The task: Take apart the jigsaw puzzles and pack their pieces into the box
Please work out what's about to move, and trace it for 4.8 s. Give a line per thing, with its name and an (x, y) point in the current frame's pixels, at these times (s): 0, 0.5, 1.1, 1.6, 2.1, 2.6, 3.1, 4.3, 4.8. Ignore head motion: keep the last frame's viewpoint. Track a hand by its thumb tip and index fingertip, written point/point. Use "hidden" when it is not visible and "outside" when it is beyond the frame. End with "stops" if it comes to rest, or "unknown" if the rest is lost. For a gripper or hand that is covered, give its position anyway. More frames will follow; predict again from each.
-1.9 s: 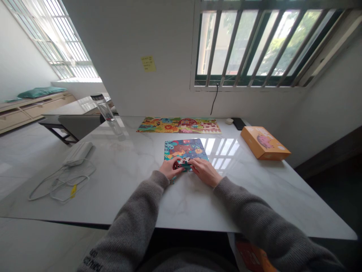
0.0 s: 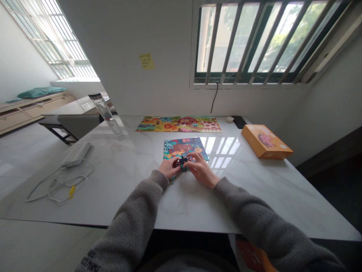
stack of jigsaw pieces: (181, 163) (181, 162) (180, 160) (178, 159) (179, 161) (183, 168) (192, 177) (190, 174) (191, 174)
teal corner jigsaw piece: hidden hidden (171, 180) (171, 180) (171, 180) hidden hidden (168, 180) (166, 173)
left hand: (182, 167)/(182, 163) (182, 169)/(182, 162) (180, 165)/(180, 159) (178, 163)/(178, 159) (181, 165)/(181, 162) (184, 175)/(184, 168) (189, 183)/(191, 175) (164, 184)/(168, 178) (165, 174)/(166, 175)
right hand: (189, 166)/(183, 168) (192, 165)/(187, 165) (192, 171)/(189, 166) (192, 164)/(189, 165) (193, 161)/(183, 160) (191, 169)/(186, 166) (209, 154)/(205, 152) (192, 175)/(185, 164) (192, 175)/(185, 164)

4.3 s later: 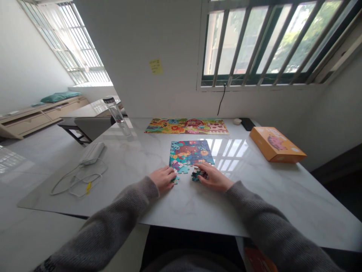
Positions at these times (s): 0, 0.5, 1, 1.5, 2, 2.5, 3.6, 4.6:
teal corner jigsaw piece: (176, 181) (174, 174) (190, 175) (194, 173) hidden hidden hidden hidden
left hand: (172, 184)/(175, 179) (172, 174)/(173, 176) (197, 178)/(191, 178) (197, 178)/(194, 178) (194, 180)/(193, 166) (196, 178)/(195, 170) (173, 175)/(176, 169) (172, 167)/(175, 167)

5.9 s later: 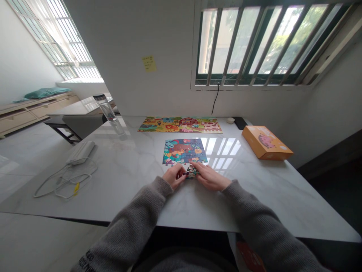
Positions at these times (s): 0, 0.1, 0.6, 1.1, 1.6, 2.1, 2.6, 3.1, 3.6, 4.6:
stack of jigsaw pieces: (191, 172) (192, 172) (190, 171) (187, 170) (182, 168) (182, 168) (185, 170) (186, 172) stops
blue and teal jigsaw piece: hidden hidden (203, 159) (203, 159) (203, 158) (198, 158) (193, 168) (192, 174) (188, 174) hidden
left hand: (187, 175)/(184, 175) (188, 177)/(185, 176) (192, 177)/(190, 163) (186, 175)/(185, 166) (183, 172)/(184, 161) (183, 172)/(183, 161) (185, 175)/(186, 166) stops
right hand: (198, 176)/(188, 163) (199, 176)/(188, 163) (197, 179)/(188, 163) (207, 160)/(202, 152) (207, 160)/(203, 154) (205, 156)/(201, 156) (195, 171)/(194, 170) (196, 172)/(195, 172) (192, 173)/(192, 172) (194, 165)/(191, 161)

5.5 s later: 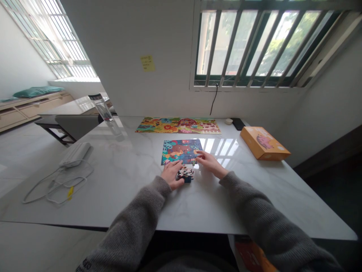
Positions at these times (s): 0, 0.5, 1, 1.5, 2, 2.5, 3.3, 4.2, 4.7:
stack of jigsaw pieces: (186, 175) (186, 174) (185, 174) (186, 174) (188, 174) (186, 174) (186, 175) (180, 176) (176, 177)
orange and blue jigsaw piece: (196, 155) (194, 154) (193, 157) (196, 156) (197, 164) (199, 173) (192, 175) hidden hidden
left hand: (183, 181)/(184, 164) (183, 180)/(184, 166) (183, 180)/(185, 164) (185, 180)/(185, 171) (186, 180)/(185, 172) (186, 179)/(184, 171) (184, 184)/(184, 171) (177, 181)/(179, 173) (174, 182)/(178, 170)
right hand: (196, 158)/(194, 152) (196, 160)/(190, 159) (195, 159)/(193, 159) (195, 156)/(197, 158) (199, 165)/(194, 167) (202, 168)/(197, 171) (191, 176)/(191, 175) (193, 165)/(189, 163) (184, 166)/(182, 159)

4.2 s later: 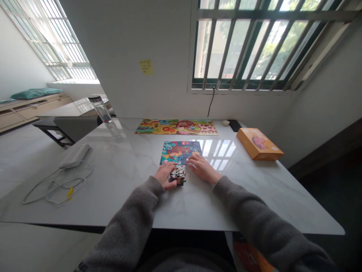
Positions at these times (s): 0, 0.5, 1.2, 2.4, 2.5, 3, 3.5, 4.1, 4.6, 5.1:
stack of jigsaw pieces: (178, 176) (174, 177) (175, 178) (177, 178) (178, 178) (181, 179) (180, 180) (188, 177) stops
navy jigsaw piece: (184, 161) (182, 161) (182, 158) (182, 175) (182, 177) hidden hidden hidden hidden hidden
left hand: (175, 182)/(177, 173) (172, 183)/(176, 171) (172, 182)/(175, 174) (177, 185)/(179, 171) (177, 186)/(179, 171) (179, 186)/(180, 174) (179, 187)/(181, 173) (172, 171)/(175, 162) (174, 169)/(179, 167) (174, 167)/(180, 169)
right hand: (190, 166)/(186, 164) (182, 167)/(180, 159) (184, 154)/(182, 154) (186, 180)/(187, 179) (187, 181)/(185, 175) (187, 185)/(181, 175) (187, 186)/(177, 171) (191, 182)/(184, 168) stops

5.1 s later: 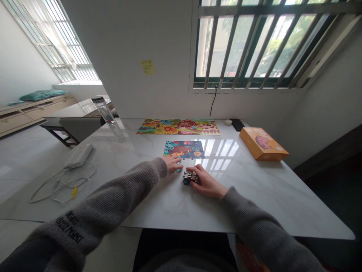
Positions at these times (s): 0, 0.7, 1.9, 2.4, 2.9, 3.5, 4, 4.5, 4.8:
teal jigsaw piece: (179, 168) (175, 180) (190, 180) hidden hidden hidden hidden hidden hidden
teal floral jigsaw piece: hidden hidden hidden (176, 160) (176, 160) (176, 161) (176, 159) (180, 161) (186, 172)
left hand: (175, 167)/(182, 169) (172, 182)/(177, 176) (185, 179)/(188, 168) (191, 182)/(188, 163) (188, 182)/(187, 162) (173, 165)/(176, 162) (174, 160)/(176, 159) (176, 165)/(178, 165) (189, 180)/(186, 176)
right hand: (193, 183)/(185, 169) (196, 177)/(191, 163) (196, 179)/(188, 168) (200, 180)/(189, 163) (196, 181)/(189, 162) (198, 179)/(191, 159) stops

